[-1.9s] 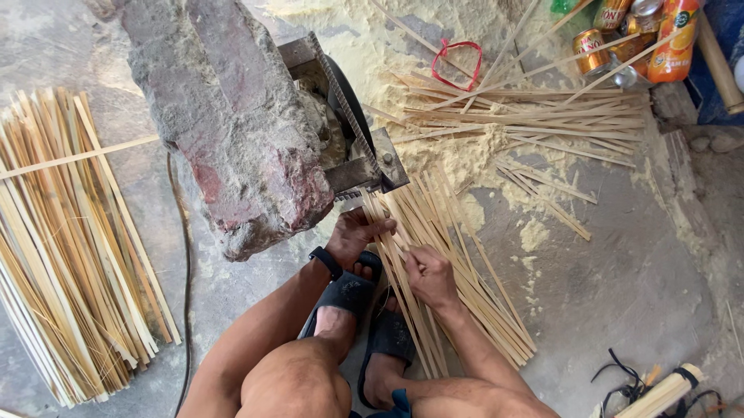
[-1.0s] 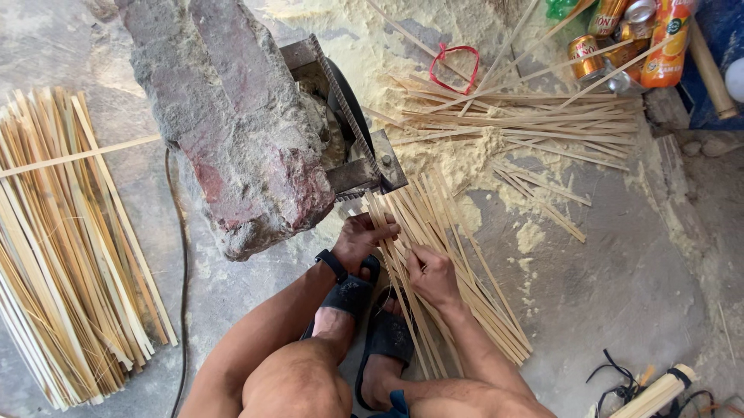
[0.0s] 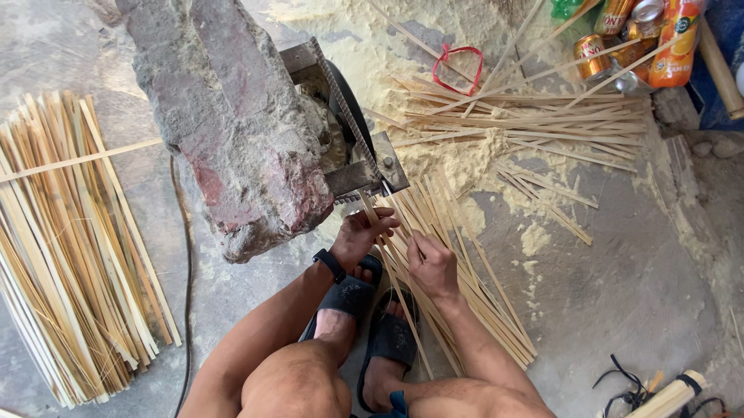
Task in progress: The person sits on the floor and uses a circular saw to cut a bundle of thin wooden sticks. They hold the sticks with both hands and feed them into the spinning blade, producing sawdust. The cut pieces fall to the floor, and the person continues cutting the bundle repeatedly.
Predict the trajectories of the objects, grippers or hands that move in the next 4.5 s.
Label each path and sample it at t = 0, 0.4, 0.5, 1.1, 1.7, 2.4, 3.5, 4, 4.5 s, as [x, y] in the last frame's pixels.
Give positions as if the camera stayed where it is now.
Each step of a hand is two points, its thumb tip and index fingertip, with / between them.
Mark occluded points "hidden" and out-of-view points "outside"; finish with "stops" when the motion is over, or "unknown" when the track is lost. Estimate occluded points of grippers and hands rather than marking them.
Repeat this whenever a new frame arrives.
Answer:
bundle of thin wooden sticks: [463, 279] [463, 279] [463, 279] [463, 279] [463, 279] [463, 279] [463, 324] [564, 336] [673, 275]
left hand: [390, 222]/[392, 214] [379, 221]/[387, 216] [387, 228]/[390, 225] [387, 229]/[393, 218] [392, 219]/[395, 213] [383, 232]/[387, 227] [425, 306]/[436, 288] [503, 297]/[525, 283] [550, 241]/[555, 208]
right hand: [411, 240]/[410, 233] [398, 213]/[397, 208] [413, 229]/[411, 225] [400, 217]/[400, 210] [412, 248]/[410, 243] [442, 263]/[461, 241] [442, 333]/[459, 316] [528, 329]/[543, 305] [451, 387]/[464, 371]

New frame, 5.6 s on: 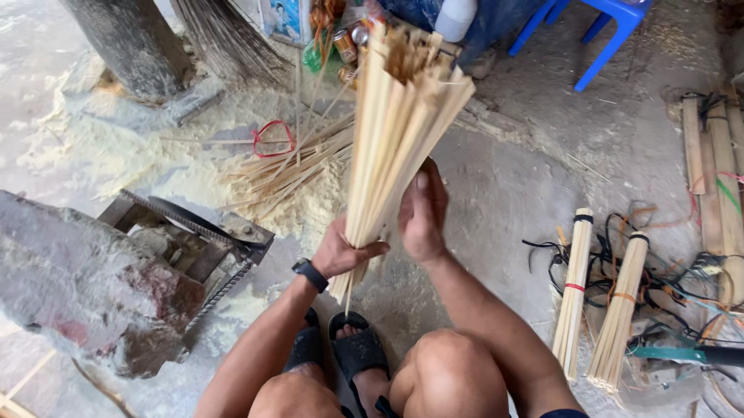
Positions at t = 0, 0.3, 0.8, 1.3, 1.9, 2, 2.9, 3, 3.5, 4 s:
bundle of thin wooden sticks: [384, 163] [362, 216] [340, 215] [332, 289] [289, 293] [285, 290] [282, 288] [282, 287] [277, 288] [277, 280]
left hand: [386, 252]/[378, 211] [390, 230]/[392, 199] [385, 224]/[380, 199] [311, 237]/[309, 231] [283, 271]/[291, 262] [280, 270]/[290, 260] [277, 269]/[281, 266] [277, 268]/[281, 266] [271, 267]/[276, 265] [272, 263]/[277, 260]
right hand: [420, 176]/[397, 154] [358, 225]/[367, 196] [343, 265]/[360, 188] [382, 320]/[378, 285] [315, 279]/[314, 277] [310, 279]/[309, 275] [302, 281]/[305, 275] [302, 281]/[304, 276] [303, 262]/[301, 259] [276, 252]/[277, 252]

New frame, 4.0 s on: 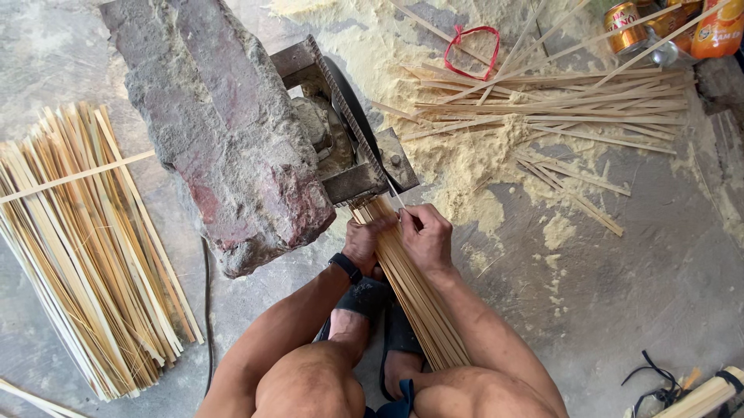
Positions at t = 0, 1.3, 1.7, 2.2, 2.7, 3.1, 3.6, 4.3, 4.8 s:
right hand: [403, 211]/[404, 212] [428, 241]/[434, 232] [417, 254]/[416, 250] [413, 251]/[413, 247] [408, 218]/[408, 217] [419, 231]/[421, 225] [416, 225]/[416, 221] [417, 230]/[420, 222] [409, 224]/[409, 222]

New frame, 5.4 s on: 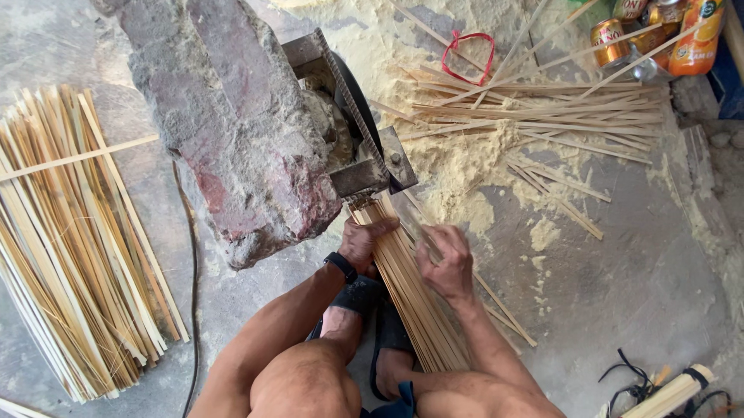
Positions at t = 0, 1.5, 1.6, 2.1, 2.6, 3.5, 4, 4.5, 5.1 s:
right hand: [422, 242]/[423, 232] [410, 248]/[412, 239] [415, 240]/[412, 237] [406, 211]/[404, 210] [411, 252]/[412, 247] [412, 222]/[412, 225] [412, 226]/[412, 219] [422, 246]/[426, 245] [404, 266]/[408, 254]

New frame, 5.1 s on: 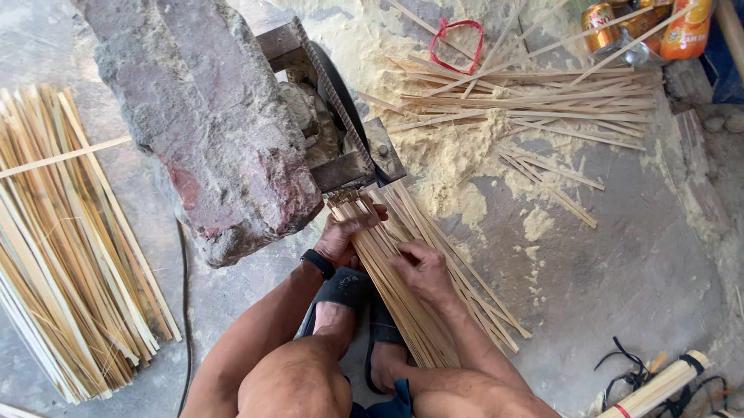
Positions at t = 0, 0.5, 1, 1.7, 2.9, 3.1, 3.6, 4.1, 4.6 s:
bundle of thin wooden sticks: [395, 283] [396, 280] [400, 282] [400, 279] [399, 285] [399, 282] [400, 270] [397, 290] [411, 282]
left hand: [368, 224]/[374, 208] [375, 212]/[376, 208] [379, 212]/[382, 208] [378, 215]/[380, 207] [375, 221]/[375, 198] [379, 218]/[382, 205] [392, 204]/[389, 199] [367, 216]/[369, 213] [381, 220]/[384, 215]
right hand: [393, 258]/[396, 246] [405, 218]/[404, 210] [416, 230]/[420, 220] [402, 210]/[401, 206] [397, 213]/[396, 212] [405, 248]/[409, 233] [413, 240]/[414, 237] [425, 239]/[422, 236] [393, 210]/[394, 204]

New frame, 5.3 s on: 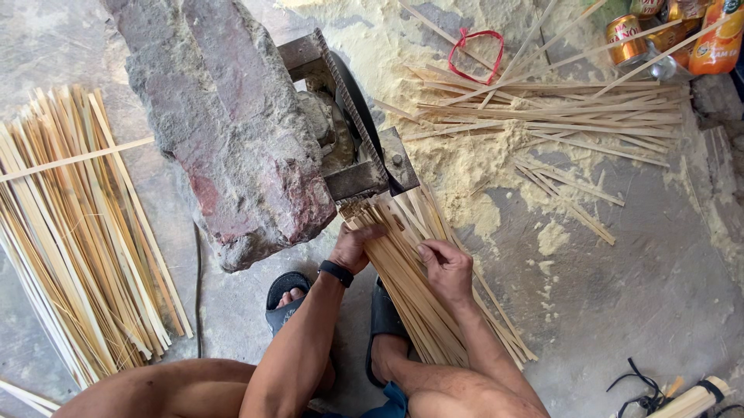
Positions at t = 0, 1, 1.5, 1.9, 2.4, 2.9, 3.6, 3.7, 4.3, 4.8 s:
right hand: [420, 248]/[421, 243] [409, 258]/[412, 247] [412, 219]/[412, 218] [416, 221]/[417, 221] [417, 224]/[417, 217] [424, 235]/[424, 231] [401, 208]/[403, 202] [404, 213]/[405, 210] [419, 230]/[419, 229] [411, 246]/[415, 245]

